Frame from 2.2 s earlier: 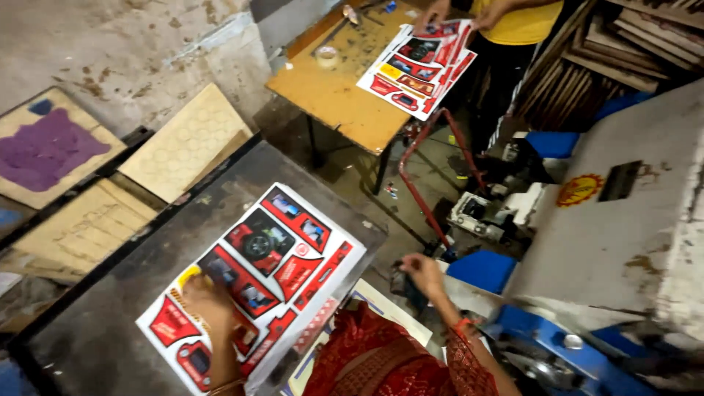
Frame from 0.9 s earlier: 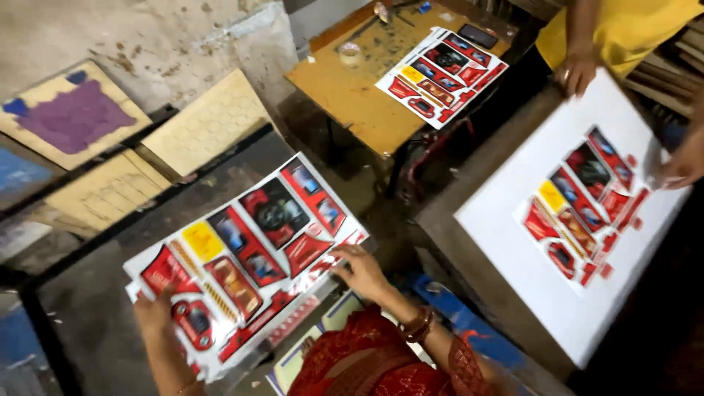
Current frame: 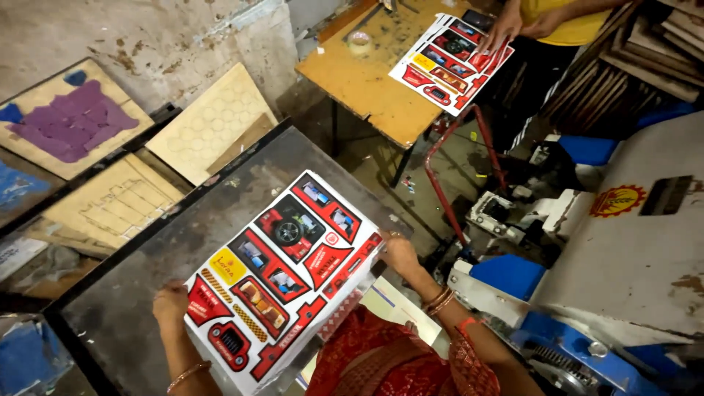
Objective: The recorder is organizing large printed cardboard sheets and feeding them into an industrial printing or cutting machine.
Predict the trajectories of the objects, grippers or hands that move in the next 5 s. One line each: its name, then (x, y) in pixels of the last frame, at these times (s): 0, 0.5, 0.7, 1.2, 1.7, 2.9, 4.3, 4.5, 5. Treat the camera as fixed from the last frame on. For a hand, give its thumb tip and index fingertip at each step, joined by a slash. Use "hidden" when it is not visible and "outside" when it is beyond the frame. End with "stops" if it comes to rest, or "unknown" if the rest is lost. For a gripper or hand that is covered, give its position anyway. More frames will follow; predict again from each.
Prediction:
red car sticker sheet: (469, 45) (469, 45) (469, 45) (476, 204) (275, 279) (275, 277) hidden hidden hidden
red car sticker sheet: (451, 64) (451, 64) (451, 64) (451, 64) (451, 64) hidden (268, 268) (267, 273) (274, 272)
left hand: (187, 284)/(181, 279) (372, 232)/(369, 221) (438, 240)/(437, 227) (407, 225)/(410, 222) (191, 307)/(184, 304) (346, 238)/(342, 227) (168, 301)/(151, 301) (171, 284)/(165, 283) (185, 274)/(173, 267)
right hand: (380, 258)/(381, 230) (610, 247)/(601, 248) outside (443, 250)/(451, 226) (355, 276)/(351, 251) (540, 256)/(532, 269) (346, 274)/(344, 237) (372, 266)/(366, 217) (379, 253)/(384, 227)

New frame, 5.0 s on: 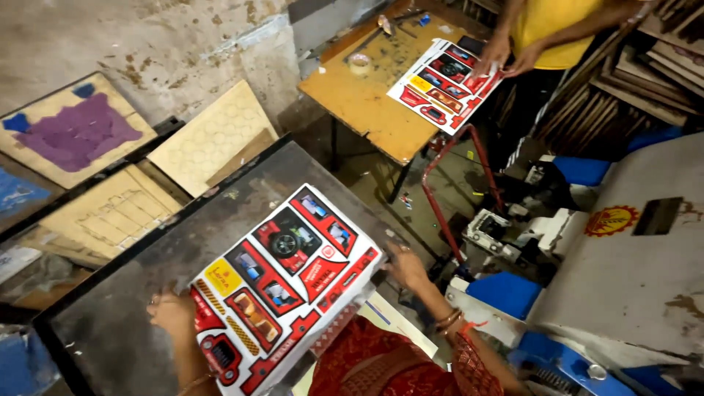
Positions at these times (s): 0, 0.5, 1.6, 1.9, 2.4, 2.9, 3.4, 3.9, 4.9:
red car sticker sheet: hidden hidden (257, 303) (255, 293) (265, 285) (252, 296) (252, 296) (252, 296) hidden
red car sticker sheet: (445, 85) (445, 85) (445, 85) hidden hidden hidden (601, 214) (318, 255) (259, 293)
left hand: (190, 288)/(178, 281) (397, 251)/(394, 239) (180, 324)/(173, 321) (153, 323)/(121, 327) (167, 291)/(165, 289) (321, 256)/(315, 246) (453, 270)/(450, 258) (239, 282)/(237, 291) (164, 296)/(159, 294)
right hand: (383, 267)/(389, 242) outside/(694, 273) (357, 289)/(354, 267) (350, 287)/(350, 243) (363, 268)/(366, 239) (578, 282)/(568, 282) (541, 231)/(549, 231) (394, 275)/(389, 261) (363, 276)/(364, 247)

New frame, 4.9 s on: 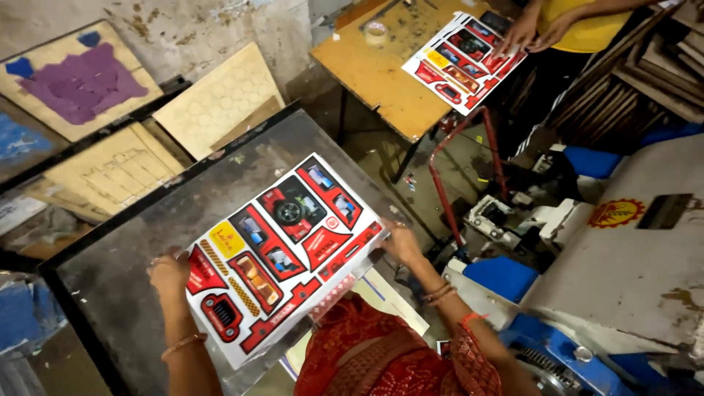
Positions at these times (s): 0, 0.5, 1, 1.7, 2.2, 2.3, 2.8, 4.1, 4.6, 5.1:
red car sticker sheet: hidden hidden (554, 206) (267, 251) (276, 255) (273, 257) (284, 249) hidden hidden hidden
red car sticker sheet: (464, 62) (464, 62) (464, 62) (464, 62) hidden hidden hidden (290, 238) (322, 218) (287, 229)
stack of printed sticker sheets: (282, 259) (282, 259) (282, 259) (282, 259) (282, 259) (282, 259) (282, 259) (282, 259) (313, 236) (306, 265)
left hand: (188, 250)/(183, 248) (379, 228)/(376, 215) (466, 244)/(462, 232) (180, 284)/(168, 281) (183, 256)/(183, 250) (181, 256)/(176, 255) (315, 223)/(308, 214) (206, 259)/(208, 265) unknown
right hand: (380, 245)/(382, 217) (695, 270)/(672, 278) (504, 223)/(513, 226) (352, 257)/(349, 235) (371, 246)/(379, 217) (371, 245)/(377, 216) (497, 252)/(493, 253) (385, 228)/(380, 214) (401, 236)/(403, 197) (432, 229)/(434, 217)

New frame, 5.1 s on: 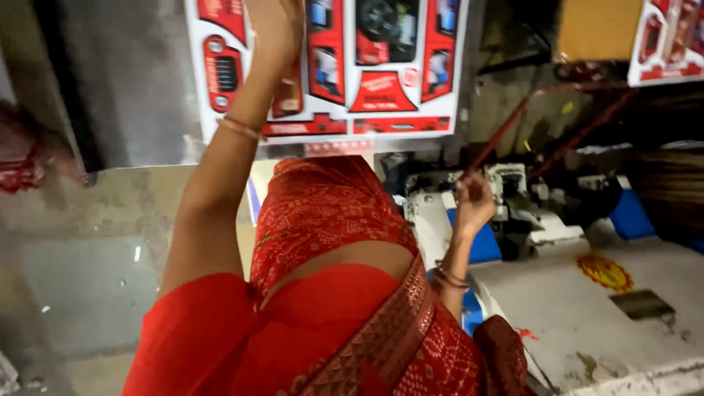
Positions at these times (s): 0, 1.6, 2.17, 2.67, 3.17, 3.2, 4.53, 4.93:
red car sticker sheet: hidden (342, 85) (362, 85) (362, 76) (337, 88) (337, 90) (355, 72) (355, 72)
stack of printed sticker sheets: (330, 61) (330, 61) (309, 79) (314, 66) (322, 79) (324, 81) (310, 51) (310, 51)
right hand: (459, 183)/(472, 176) (406, 135)/(424, 110) (468, 112)/(443, 108) (462, 121)/(457, 106) (433, 150)/(456, 123) (434, 152)/(456, 126) (443, 238)/(452, 232) (481, 293)/(480, 292)

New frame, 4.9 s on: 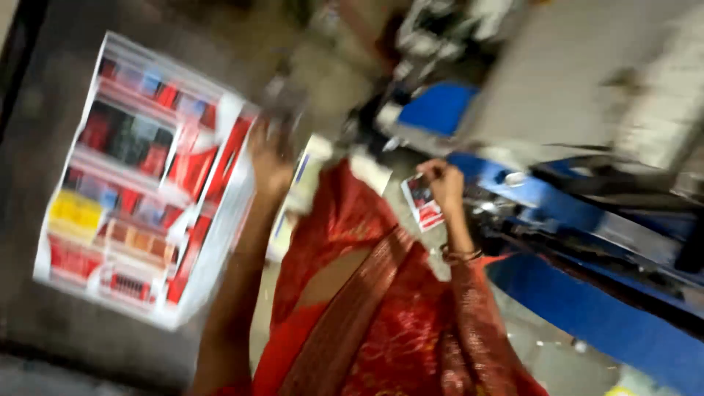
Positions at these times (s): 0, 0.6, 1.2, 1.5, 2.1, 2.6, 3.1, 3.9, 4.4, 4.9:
red car sticker sheet: hidden outside (221, 133) (143, 238) (170, 203) (136, 232) (136, 232) hidden hidden hidden
red car sticker sheet: hidden outside outside outside hidden hidden (617, 20) (100, 264) (131, 229) (128, 245)
left hand: (293, 146)/(282, 124) (322, 157)/(323, 145) (142, 217)/(148, 221) (39, 331)/(32, 326) (18, 281)/(23, 280) (119, 210)/(98, 208) (314, 158)/(310, 146) (44, 328)/(40, 323) (30, 284)/(30, 283) (57, 257)/(32, 255)
right hand: (424, 166)/(424, 166) (582, 45)/(591, 43) (249, 205)/(239, 180) (196, 243)/(177, 217) (231, 182)/(220, 136) (353, 184)/(352, 181) (623, 53)/(614, 56) (225, 226)/(213, 204) (247, 183)/(225, 136) (309, 180)/(307, 160)

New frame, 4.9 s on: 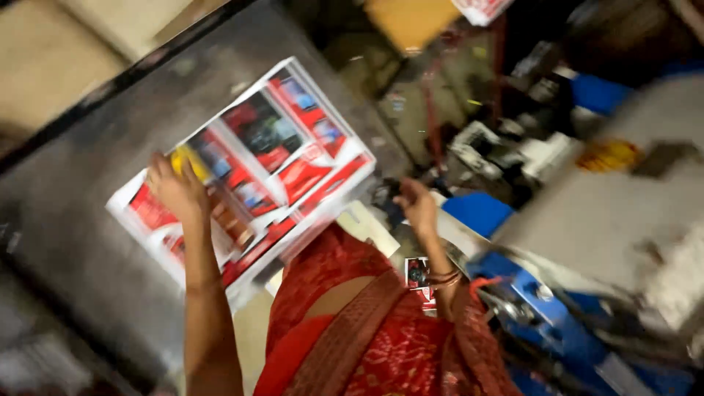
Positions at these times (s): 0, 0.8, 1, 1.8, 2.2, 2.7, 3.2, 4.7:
red car sticker sheet: hidden (652, 161) (478, 141) (265, 212) (280, 192) (232, 203) (232, 203) hidden
red car sticker sheet: outside outside outside hidden hidden hidden (670, 183) (235, 196)
left hand: (188, 167)/(174, 156) (448, 201)/(448, 188) (403, 178)/(398, 168) (140, 226)/(111, 220) (164, 189)/(161, 187) (287, 173)/(278, 160) (441, 221)/(445, 210) (133, 190)/(129, 191)
right hand: (398, 199)/(404, 183) (573, 182)/(594, 183) (428, 203)/(444, 178) (373, 216)/(377, 170) (376, 203)/(382, 169) (507, 223)/(504, 227) (637, 213)/(651, 217) (347, 190)/(358, 163)

